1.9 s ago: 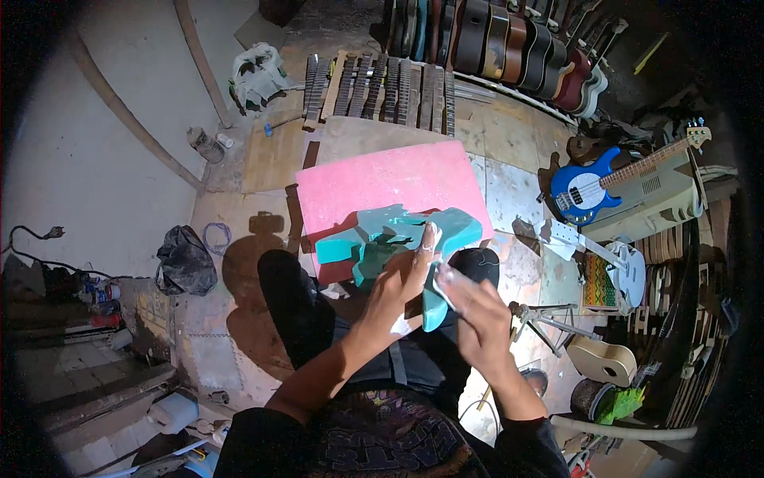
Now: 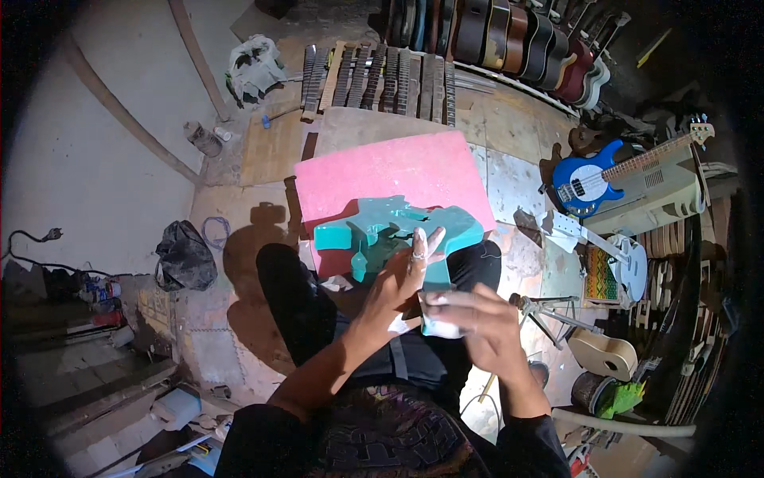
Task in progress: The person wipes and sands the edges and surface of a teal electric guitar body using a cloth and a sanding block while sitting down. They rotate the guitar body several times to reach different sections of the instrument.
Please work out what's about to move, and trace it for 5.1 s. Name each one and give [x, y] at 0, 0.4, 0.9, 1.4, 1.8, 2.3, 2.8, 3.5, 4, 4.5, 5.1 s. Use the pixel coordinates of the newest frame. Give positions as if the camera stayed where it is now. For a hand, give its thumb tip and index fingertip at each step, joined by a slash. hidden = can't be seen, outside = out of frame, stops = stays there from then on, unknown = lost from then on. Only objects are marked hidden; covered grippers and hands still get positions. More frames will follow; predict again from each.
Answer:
teal electric guitar body: [398, 237] [397, 232] [400, 234] [402, 233] [396, 225] [396, 221] [393, 221] [396, 227] stops
white folded sandpaper pad: [439, 315] [426, 279] [426, 257] [427, 242] [433, 235] [445, 231] [418, 235] [434, 238] [396, 309] [405, 297] [410, 295]
left hand: [450, 303]/[419, 223] [434, 294]/[389, 226] [425, 287]/[379, 232] [415, 276]/[361, 220] [406, 269]/[361, 222] [403, 275]/[392, 237] [402, 273]/[388, 243] [406, 275]/[388, 246] [399, 281]/[383, 241] [407, 287]/[394, 244] [410, 287]/[397, 247]
right hand: [467, 319]/[434, 306] [452, 307]/[420, 277] [447, 278]/[430, 241] [442, 256]/[436, 226] [442, 244]/[433, 213] [460, 235]/[452, 202] [436, 252]/[423, 217] [452, 247]/[444, 211] [421, 324]/[389, 293] [424, 323]/[396, 297] [431, 322]/[401, 293]

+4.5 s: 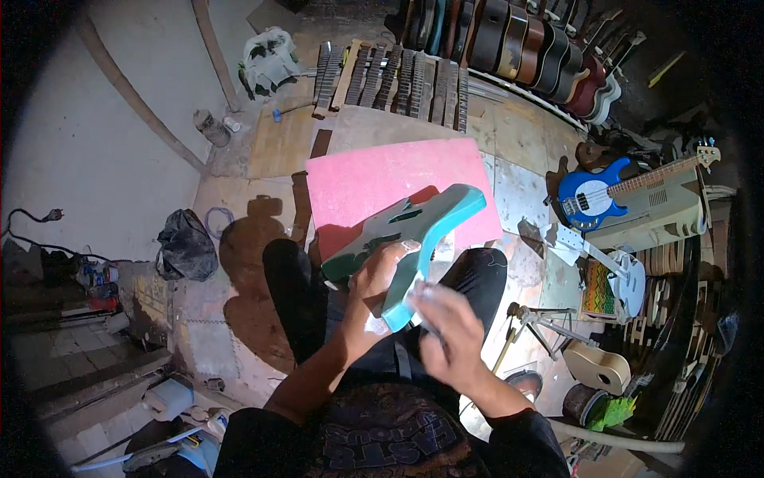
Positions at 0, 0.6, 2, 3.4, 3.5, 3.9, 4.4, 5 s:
white folded sandpaper pad: [419, 301] [424, 299] [425, 276] [447, 245] [457, 239] [449, 242] [443, 242] [446, 226]
left hand: [419, 291]/[410, 248] [423, 291]/[413, 251] [414, 286]/[401, 246] [412, 275]/[400, 246] [413, 274]/[402, 244] [411, 269]/[401, 236] stops
right hand: [435, 328]/[411, 301] [442, 327]/[416, 298] [439, 308]/[415, 276] [462, 249]/[450, 219] [471, 239]/[464, 208] [468, 235]/[461, 203] [462, 239]/[452, 210] [458, 235]/[451, 205]

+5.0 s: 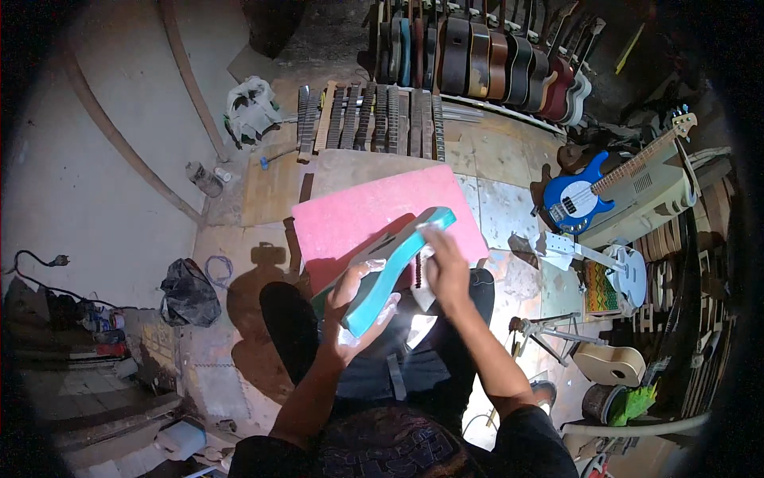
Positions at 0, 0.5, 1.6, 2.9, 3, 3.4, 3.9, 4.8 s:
white folded sandpaper pad: [425, 253] [408, 262] [432, 255] [399, 290] [394, 316] [429, 261] [411, 272] [430, 266]
right hand: [438, 261]/[427, 233] [420, 277]/[405, 250] [445, 253]/[437, 222] [420, 311]/[392, 278] [418, 330]/[384, 300] [443, 268]/[428, 235] [433, 277]/[415, 250] [445, 263]/[438, 231]

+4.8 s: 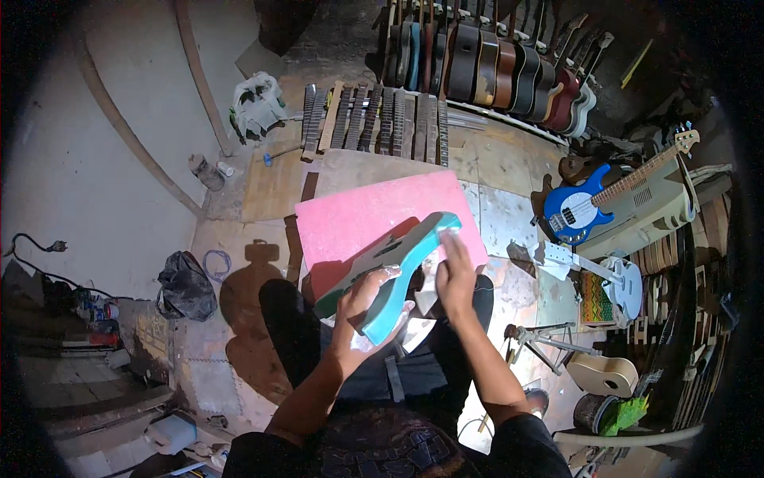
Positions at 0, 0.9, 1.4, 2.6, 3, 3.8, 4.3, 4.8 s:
teal electric guitar body: [393, 261] [393, 260] [390, 256] [397, 260] [390, 255] [371, 241] [355, 243] [355, 242]
white folded sandpaper pad: [432, 270] [419, 264] [395, 284] [468, 239] [389, 331] [454, 233] [443, 238] [442, 245]
left hand: [406, 305]/[394, 272] [401, 297]/[385, 265] [395, 297]/[378, 255] [393, 299]/[382, 260] [382, 299]/[368, 251] [357, 271]/[340, 235] [333, 250]/[321, 220] [276, 197]/[287, 191]
right hand: [447, 268]/[441, 236] [431, 275]/[420, 249] [414, 314]/[386, 281] [471, 248]/[466, 232] [411, 333]/[380, 270] [458, 247]/[461, 214] [426, 249]/[441, 220] [426, 256]/[443, 230]

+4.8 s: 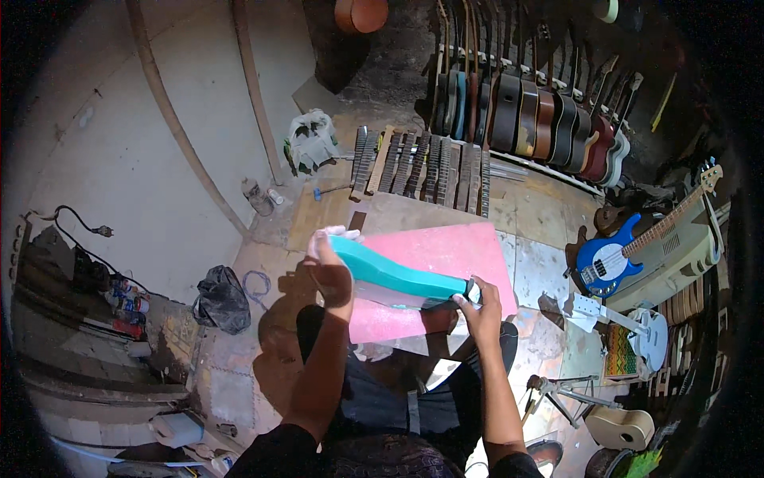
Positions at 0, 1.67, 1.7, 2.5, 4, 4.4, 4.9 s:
teal electric guitar body: [394, 280] [401, 276] [402, 276] [398, 278] [411, 305] [419, 296] [399, 306]
white folded sandpaper pad: [473, 290] [474, 287] [475, 287] [474, 288] [466, 322] [452, 317] [434, 310]
left hand: [329, 231]/[339, 227] [399, 268]/[350, 250] [400, 269]/[351, 251] [359, 259]/[346, 259] [393, 321]/[387, 296] [423, 307]/[413, 288] [445, 310]/[442, 291]
right hand: [457, 300]/[475, 277] [457, 296]/[477, 274] [458, 296]/[477, 274] [456, 297]/[476, 275] [462, 337]/[463, 313] [458, 345]/[448, 310] [447, 358]/[427, 314]

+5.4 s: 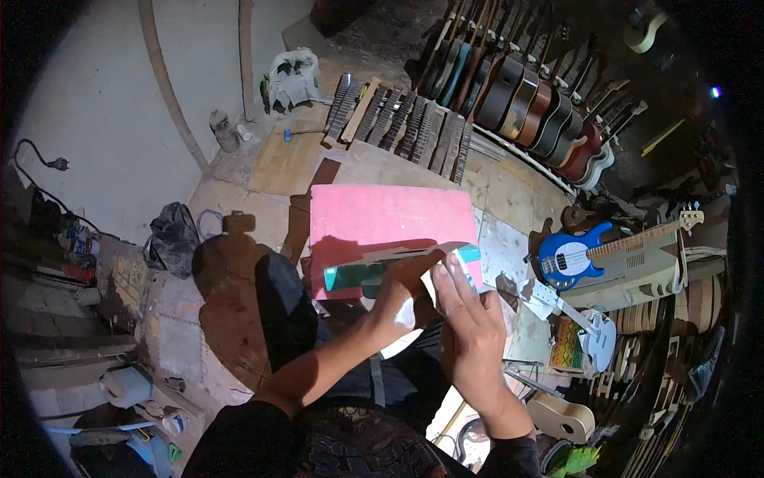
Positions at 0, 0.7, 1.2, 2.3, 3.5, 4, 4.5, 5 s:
teal electric guitar body: [384, 270] [391, 269] [388, 269] [416, 271] [421, 260] [418, 253] [419, 251] [426, 259]
white folded sandpaper pad: [444, 275] [453, 295] [437, 288] [415, 312] [392, 303] [412, 278] [420, 267] [410, 310]
left hand: [449, 289]/[445, 261] [457, 293]/[454, 266] [446, 289]/[443, 259] [419, 296]/[417, 254] [408, 274]/[403, 238] [407, 268]/[402, 231] [405, 269]/[400, 234] [420, 295]/[421, 256]
right hand: [453, 326]/[438, 275] [458, 337]/[438, 294] [443, 330]/[432, 282] [428, 334]/[419, 290] [399, 333]/[395, 291] [403, 317]/[409, 270] [407, 318]/[411, 272] [413, 333]/[412, 296]

